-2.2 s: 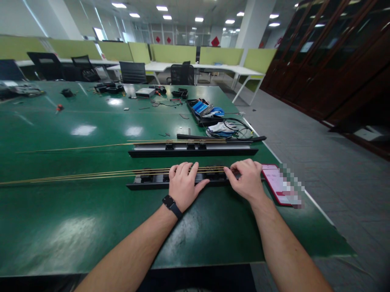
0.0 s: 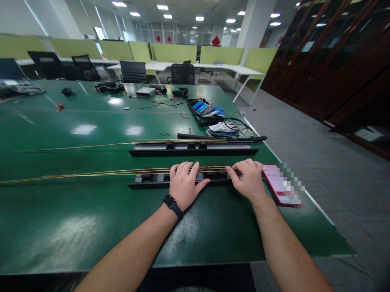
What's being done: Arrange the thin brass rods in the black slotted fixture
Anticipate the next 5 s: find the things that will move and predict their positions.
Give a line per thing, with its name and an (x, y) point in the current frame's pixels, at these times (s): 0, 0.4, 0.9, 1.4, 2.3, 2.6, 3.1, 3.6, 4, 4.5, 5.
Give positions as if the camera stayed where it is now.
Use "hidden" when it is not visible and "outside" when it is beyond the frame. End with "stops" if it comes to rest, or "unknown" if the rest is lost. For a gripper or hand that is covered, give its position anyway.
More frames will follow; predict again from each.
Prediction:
thin brass rod: (168, 170) (169, 170) (170, 170) (173, 169) (177, 169) (179, 169) (181, 169) (185, 169) (187, 169) (191, 169) (193, 168)

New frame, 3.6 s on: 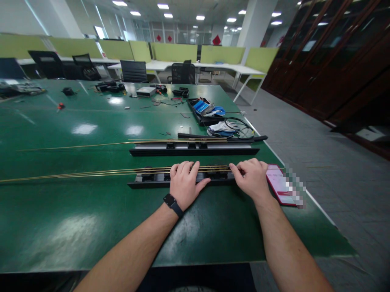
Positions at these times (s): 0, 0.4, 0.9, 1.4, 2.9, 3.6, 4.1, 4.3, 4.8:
thin brass rod: (186, 169) (188, 168) (191, 168) (194, 168) (200, 168) (202, 168) (204, 168) stops

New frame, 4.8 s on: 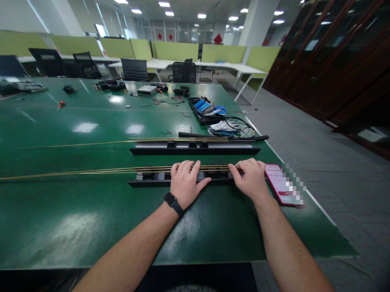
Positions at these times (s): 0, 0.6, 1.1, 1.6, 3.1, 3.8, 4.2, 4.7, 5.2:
thin brass rod: (206, 168) (207, 167) (208, 168) (209, 168) (211, 168) (213, 167) stops

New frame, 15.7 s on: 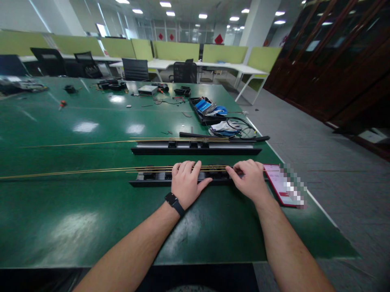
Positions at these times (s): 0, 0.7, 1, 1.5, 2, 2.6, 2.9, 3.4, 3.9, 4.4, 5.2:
thin brass rod: (230, 168) (231, 168) (231, 168) (233, 168) (233, 167) (234, 168) (234, 168) (236, 168) (237, 167) stops

